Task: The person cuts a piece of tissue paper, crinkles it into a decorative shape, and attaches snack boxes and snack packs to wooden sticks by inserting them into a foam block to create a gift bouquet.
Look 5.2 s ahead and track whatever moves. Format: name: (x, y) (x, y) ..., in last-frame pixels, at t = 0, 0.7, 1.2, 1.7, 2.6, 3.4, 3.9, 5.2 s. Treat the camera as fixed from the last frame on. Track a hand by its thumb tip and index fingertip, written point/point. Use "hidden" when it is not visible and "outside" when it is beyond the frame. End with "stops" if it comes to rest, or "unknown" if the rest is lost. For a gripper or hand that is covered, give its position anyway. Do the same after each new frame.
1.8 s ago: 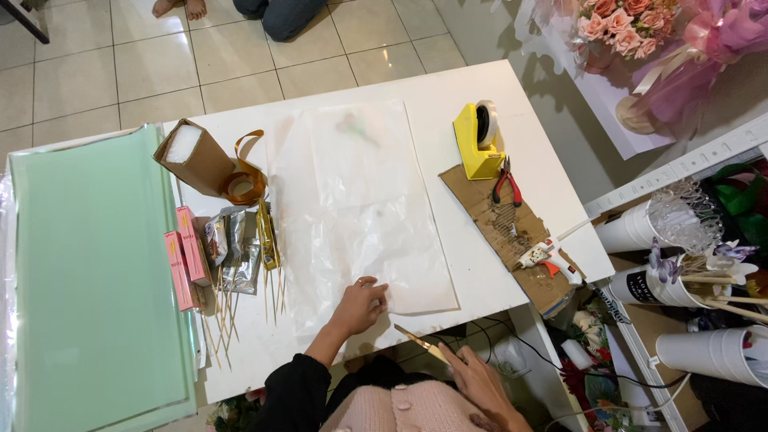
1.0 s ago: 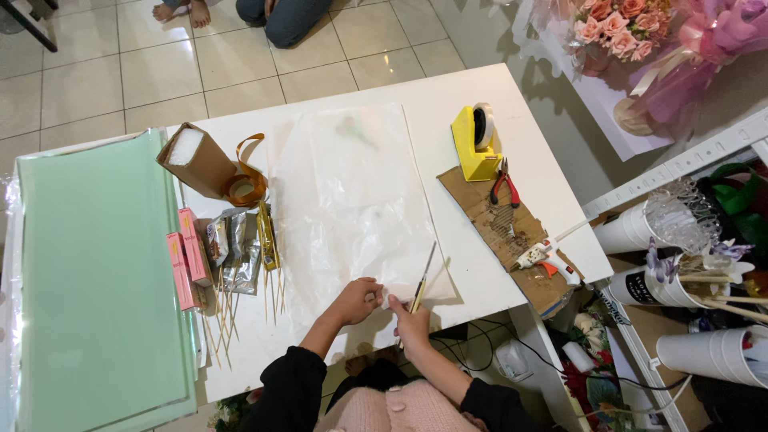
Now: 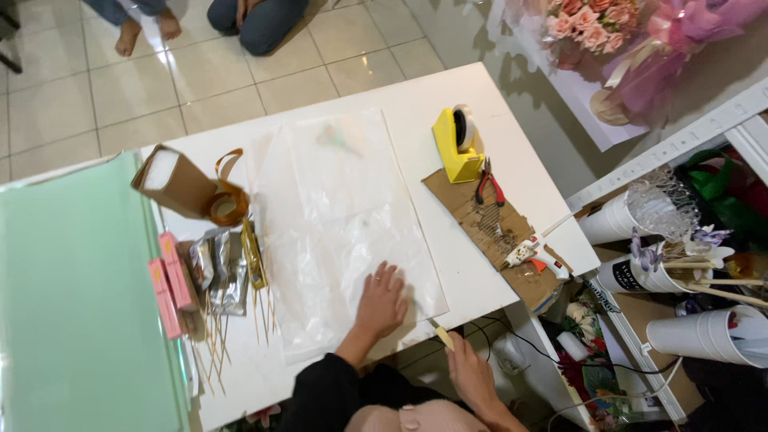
white tissue paper: (342, 234) (340, 227) (338, 222) (338, 221) (336, 216) (339, 223) stops
cream utility knife: (445, 338) (461, 329) (456, 313) (450, 297) (444, 259) (435, 256) (430, 246) (445, 258)
left hand: (408, 299)/(402, 284) (427, 308)/(421, 269) (424, 282)/(412, 245) (422, 295)/(410, 232) (410, 262)/(396, 204) (411, 252)/(394, 205) (410, 258)/(392, 206) (414, 237)/(400, 201)
right hand: (449, 350)/(451, 335) (462, 343)/(465, 329) (458, 324)/(460, 312) (453, 308)/(455, 296) (446, 269)/(447, 258) (438, 264)/(439, 254) (435, 255)/(436, 244) (448, 264)/(447, 253)

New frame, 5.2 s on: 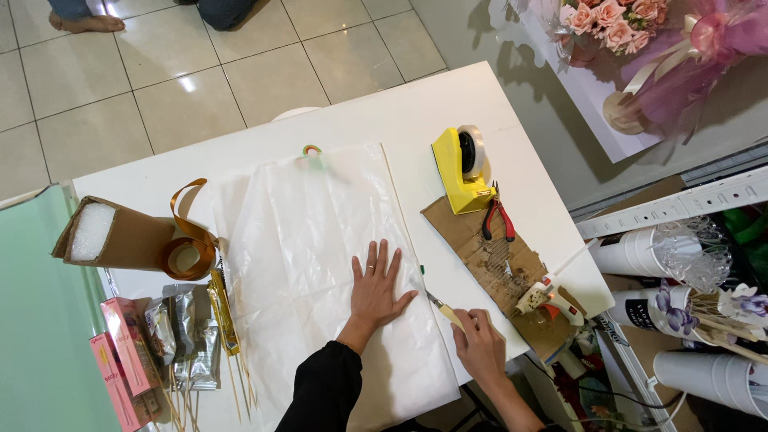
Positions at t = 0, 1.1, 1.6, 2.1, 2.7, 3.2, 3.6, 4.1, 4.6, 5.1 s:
cream utility knife: (452, 317) (427, 268) (417, 250) (411, 230) (405, 212) (403, 205) (400, 194) (405, 178) (405, 171) (401, 164)
left hand: (417, 291)/(399, 249) (402, 273)/(388, 240) (402, 269)/(379, 221) (394, 244)/(378, 220) (395, 242)/(371, 204) (387, 222)/(364, 180) (387, 221)/(363, 179) unknown
right hand: (456, 323)/(454, 311) (429, 276)/(431, 265) (420, 257)/(423, 246) (415, 241)/(417, 229) (406, 221)/(408, 209) (407, 216)/(408, 203) (404, 204)/(406, 193) (408, 187)/(409, 177) (407, 178)/(410, 169) (406, 172)/(407, 162)

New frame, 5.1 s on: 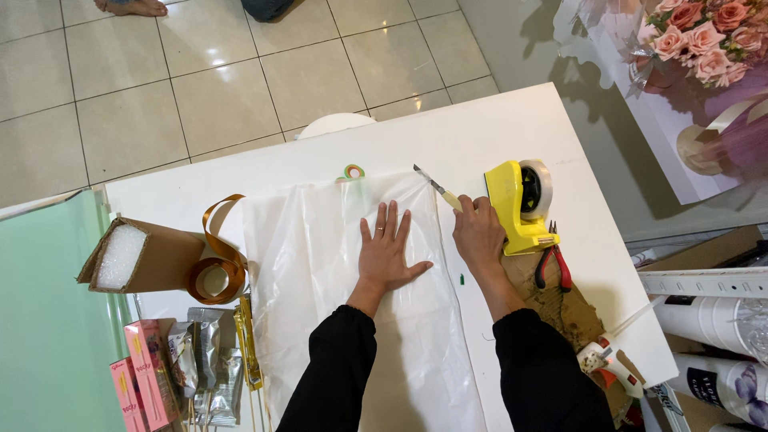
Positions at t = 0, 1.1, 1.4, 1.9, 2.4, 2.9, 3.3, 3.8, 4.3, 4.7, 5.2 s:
white tissue paper: (361, 307) (360, 301) (360, 303) (358, 302) (349, 319) (349, 319) (371, 337) (384, 349) (390, 336) (393, 350) outside
cream utility knife: (452, 200) (447, 194) (462, 193) (484, 298) (514, 382) (516, 412) outside stops
left hand: (432, 266)/(408, 213) (440, 223)/(417, 180) (440, 223)/(416, 181) (439, 220)/(414, 181) (334, 357)/(307, 334) outside (321, 407)/(281, 385) (341, 427)/(280, 391) (304, 373)/(276, 367) (299, 351)/(302, 356) outside
right hand: (457, 211)/(461, 201) (450, 209)/(455, 199) (461, 210)/(467, 201) (489, 283)/(474, 315) (507, 373)/(502, 351) (484, 360)/(494, 339) (446, 338)/(462, 327) (476, 340)/(482, 336) (460, 326)/(470, 317) (471, 339)/(475, 333) outside/(541, 391)

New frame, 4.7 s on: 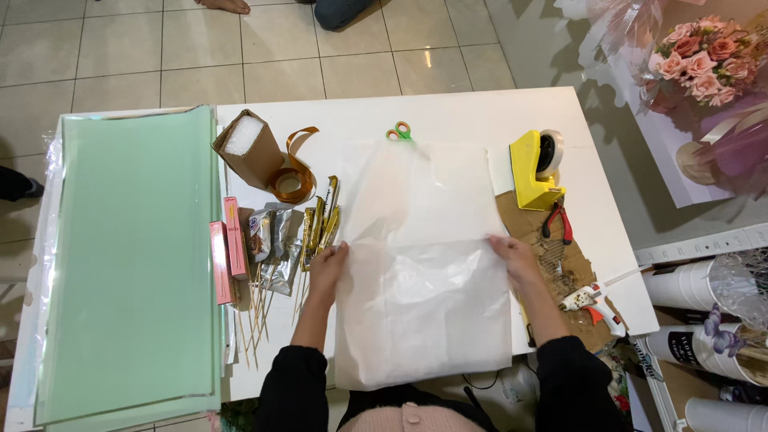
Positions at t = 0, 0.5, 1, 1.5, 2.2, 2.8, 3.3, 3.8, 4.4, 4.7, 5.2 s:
white tissue paper: (420, 254) (427, 265) (354, 306) (370, 252) (389, 246) (392, 247) (390, 247) (389, 249) stops
cream utility knife: (528, 326) (528, 326) (528, 326) (528, 326) (528, 326) (528, 326) (528, 326) (528, 326) (528, 326) (528, 326) (535, 309)
left hand: (345, 246)/(345, 253) (325, 270)/(329, 274) (357, 192)/(313, 204) (435, 230)/(432, 210) (431, 324)/(439, 301) (433, 302)/(429, 298) (431, 299)/(425, 299) (429, 300)/(426, 301) (432, 294)/(427, 297) stops
right hand: (486, 240)/(489, 241) (530, 286)/(538, 256) (491, 375)/(498, 378) (451, 304)/(458, 312) (456, 322)/(457, 302) (443, 312)/(456, 299) (445, 321)/(469, 311) (429, 309)/(427, 324) (463, 307)/(474, 309) (469, 310)/(474, 310) (522, 324)/(538, 314)

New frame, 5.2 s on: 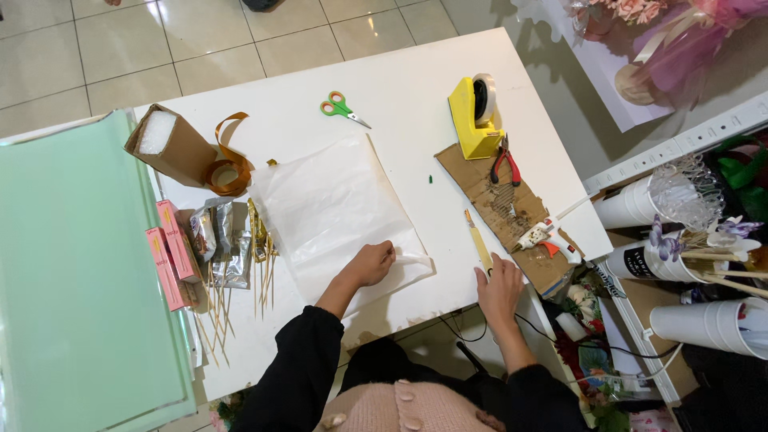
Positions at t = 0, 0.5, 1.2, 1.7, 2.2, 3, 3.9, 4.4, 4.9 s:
cream utility knife: (482, 250) (441, 315) (440, 311) (437, 319) (465, 315) (449, 314) (441, 305) (448, 297) (464, 289)
left hand: (393, 258)/(390, 260) (392, 257)/(392, 263) (394, 264)/(394, 269) (394, 263)/(393, 268) (393, 263)/(392, 269) (394, 262)/(394, 267) (419, 262)/(408, 235) (422, 268)/(411, 229) (425, 272)/(412, 227)
right hand: (480, 268)/(494, 256) (454, 333)/(446, 313) (444, 334)/(440, 318) (441, 338)/(441, 335) (472, 329)/(470, 351) (451, 324)/(453, 318) (448, 322)/(453, 297) (450, 312)/(456, 291) (470, 308)/(473, 287)

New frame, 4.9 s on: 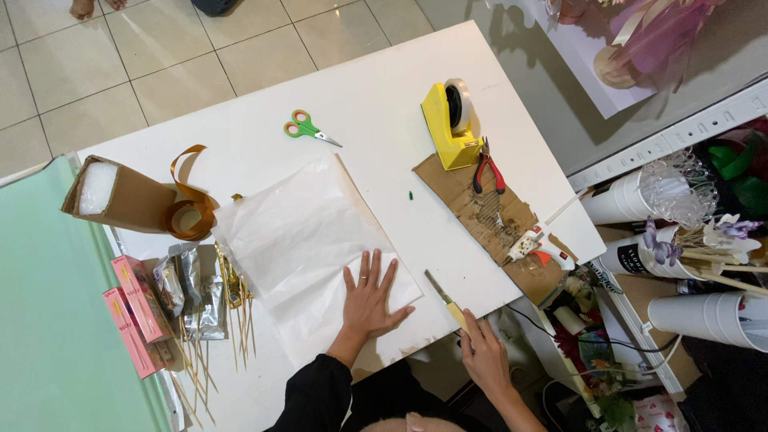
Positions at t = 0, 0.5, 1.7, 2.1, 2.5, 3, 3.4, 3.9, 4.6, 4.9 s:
cream utility knife: (456, 312) (457, 307) (431, 270) (430, 268) (435, 271) (437, 318) (430, 301) (431, 296) (422, 278) (417, 273)
left hand: (412, 304)/(394, 257) (395, 304)/(389, 298) (382, 275)/(382, 269) (396, 302)/(390, 291) (391, 285)/(385, 284) (386, 284)/(389, 289) (388, 265)/(377, 250) (403, 281)/(372, 223) stops
right hand: (464, 333)/(465, 310) (432, 317)/(438, 325) (405, 288)/(422, 283) (398, 283)/(422, 279) (413, 297)/(434, 290) (443, 330)/(443, 316) (433, 314)/(436, 301) (432, 303)/(435, 292) (428, 289)/(427, 277) (424, 283)/(425, 271)

